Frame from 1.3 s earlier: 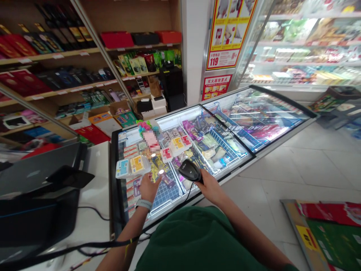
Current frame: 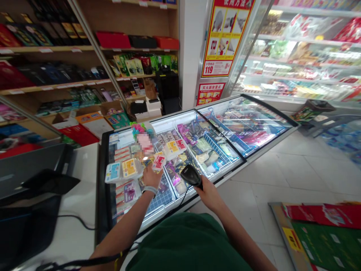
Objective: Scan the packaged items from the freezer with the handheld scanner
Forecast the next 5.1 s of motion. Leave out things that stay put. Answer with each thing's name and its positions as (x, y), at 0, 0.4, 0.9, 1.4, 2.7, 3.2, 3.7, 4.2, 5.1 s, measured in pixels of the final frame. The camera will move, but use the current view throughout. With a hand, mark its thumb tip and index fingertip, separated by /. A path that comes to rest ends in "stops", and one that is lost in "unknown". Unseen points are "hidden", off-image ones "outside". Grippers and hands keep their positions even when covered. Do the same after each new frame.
black handheld barcode scanner: (191, 176) (180, 180) (171, 187) (173, 184) (182, 177) (194, 178) (193, 178) (192, 175) (170, 186)
clear box with red label: (159, 161) (151, 171) (143, 176) (133, 181) (129, 191) (129, 191) (129, 191) (129, 191) hidden
clear box with yellow label: hidden (159, 159) (159, 159) (159, 159) (159, 159) (159, 159) (158, 159) (158, 170) (139, 178)
left hand: (162, 169)/(153, 165) (149, 182)/(140, 172) (142, 187)/(131, 179) (137, 190)/(121, 185) (149, 187)/(138, 183) (161, 164)/(154, 163) (160, 163)/(154, 162) (159, 178)/(151, 171) (142, 189)/(129, 181)
right hand: (197, 187)/(196, 181) (188, 191)/(186, 185) (183, 196)/(179, 191) (182, 194)/(178, 186) (189, 187)/(187, 181) (200, 188)/(199, 183) (199, 189)/(198, 183) (198, 186)/(197, 182) (181, 195)/(179, 192)

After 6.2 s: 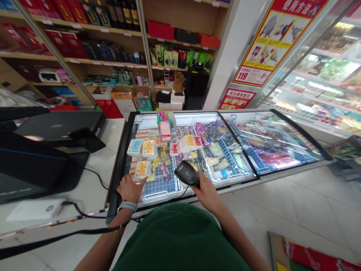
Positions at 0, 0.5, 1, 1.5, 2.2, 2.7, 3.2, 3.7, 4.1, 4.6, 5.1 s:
black handheld barcode scanner: (187, 173) (198, 171) (210, 176) (205, 174) (182, 176) (182, 177) (183, 176) (183, 176) (184, 175) (196, 171) (211, 177)
clear box with red label: (174, 149) (174, 149) (177, 148) (174, 156) (156, 164) (157, 164) (152, 164) (142, 169) (143, 169) stops
left hand: (145, 177)/(134, 173) (169, 167)/(160, 159) (179, 152)/(172, 149) (176, 161)/(169, 155) (155, 175)/(146, 165) (156, 175)/(146, 166) (153, 174)/(141, 166) (144, 177)/(134, 173) (147, 177)/(132, 170) (162, 170)/(152, 160) (194, 150)/(181, 142)
right hand: (193, 185)/(192, 180) (202, 182)/(202, 178) (213, 188)/(213, 183) (208, 185)/(209, 181) (191, 187)/(188, 182) (192, 188)/(189, 183) (192, 187)/(189, 182) (192, 187)/(189, 181) (193, 186)/(190, 181) (202, 185)/(201, 180) (214, 189)/(214, 184)

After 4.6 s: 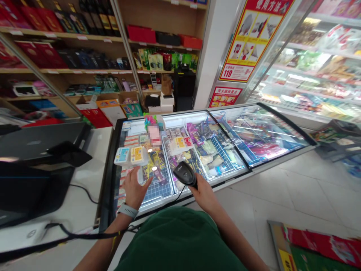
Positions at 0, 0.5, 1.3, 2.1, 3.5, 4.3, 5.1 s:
black handheld barcode scanner: (184, 173) (201, 177) (200, 177) (180, 177) (179, 176) (181, 175) (194, 174)
clear box with yellow label: (180, 142) (180, 142) (175, 145) (152, 159) hidden (131, 175) (130, 174)
left hand: (151, 176)/(140, 166) (184, 151)/(170, 145) (176, 151)/(169, 146) (149, 169)/(142, 157) unknown
right hand: (192, 186)/(191, 181) (204, 188)/(204, 183) (204, 189)/(203, 184) (187, 188)/(186, 183) (185, 186)/(184, 182) (188, 186)/(186, 180) (198, 185)/(197, 178)

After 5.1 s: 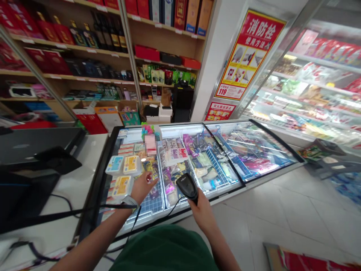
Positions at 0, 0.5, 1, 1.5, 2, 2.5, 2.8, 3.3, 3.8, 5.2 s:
black handheld barcode scanner: (187, 187) (197, 189) (200, 188) (200, 188) (200, 188) (190, 187) (179, 186) (175, 187) (177, 185) (179, 187)
clear box with purple label: (175, 153) (175, 153) (175, 153) (175, 153) (174, 154) (168, 160) (158, 168) (154, 169) (146, 186) (142, 184)
left hand: (158, 178)/(152, 176) (175, 164)/(170, 163) unknown
right hand: (191, 199)/(190, 191) (199, 202)/(199, 194) (202, 201)/(202, 192) (203, 201)/(203, 192) (203, 201)/(203, 192) (194, 200)/(194, 193) (187, 199)/(185, 193) stops

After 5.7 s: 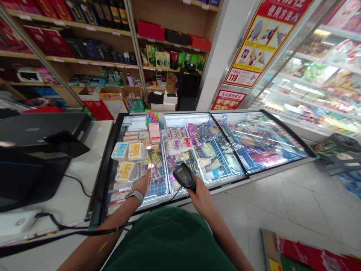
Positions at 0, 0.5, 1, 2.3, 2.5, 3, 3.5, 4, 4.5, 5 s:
black handheld barcode scanner: (184, 176) (195, 176) (204, 179) (179, 178) (179, 178) (180, 178) (182, 176) (195, 176) (204, 180) (200, 178)
clear box with purple label: (176, 144) (176, 144) (178, 144) (153, 158) (150, 161) (147, 172) (145, 172) (147, 171) stops
left hand: (151, 177)/(150, 170) (172, 157)/(163, 151) (180, 151)/(170, 146) (152, 167)/(144, 155) (152, 169)/(142, 158) (152, 177)/(141, 176) (151, 178)/(138, 175) (170, 159)/(164, 151) (175, 143)/(180, 139) (168, 146)/(172, 139)
right hand: (190, 188)/(189, 182) (199, 187)/(199, 183) (205, 191)/(205, 186) (186, 190)/(184, 183) (186, 190)/(184, 183) (186, 190)/(185, 184) (188, 188)/(187, 183) (199, 188)/(199, 182) (206, 192)/(206, 186) (203, 189)/(203, 184)

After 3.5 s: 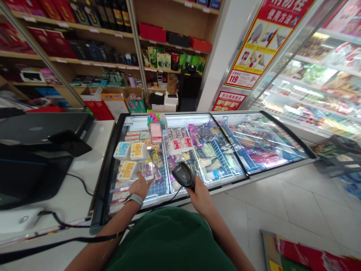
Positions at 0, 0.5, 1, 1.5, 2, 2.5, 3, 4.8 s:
black handheld barcode scanner: (183, 175) (196, 175) (205, 179) (201, 177) (186, 174) (178, 178) (178, 178) (202, 179)
clear box with red label: (176, 144) (176, 144) (176, 144) (175, 145) (166, 157) (158, 160) (150, 170) hidden
left hand: (153, 178)/(140, 175) (172, 158)/(166, 151) (177, 143)/(181, 139) (170, 146)/(174, 140) (164, 164)/(156, 155) (156, 168)/(146, 161) (154, 177)/(141, 176) (184, 150)/(172, 144)
right hand: (189, 187)/(188, 182) (200, 187)/(200, 181) (207, 192)/(207, 185) (204, 189)/(204, 183) (190, 187)/(191, 183) (184, 192)/(184, 186) (184, 192)/(184, 186) (203, 190)/(204, 185)

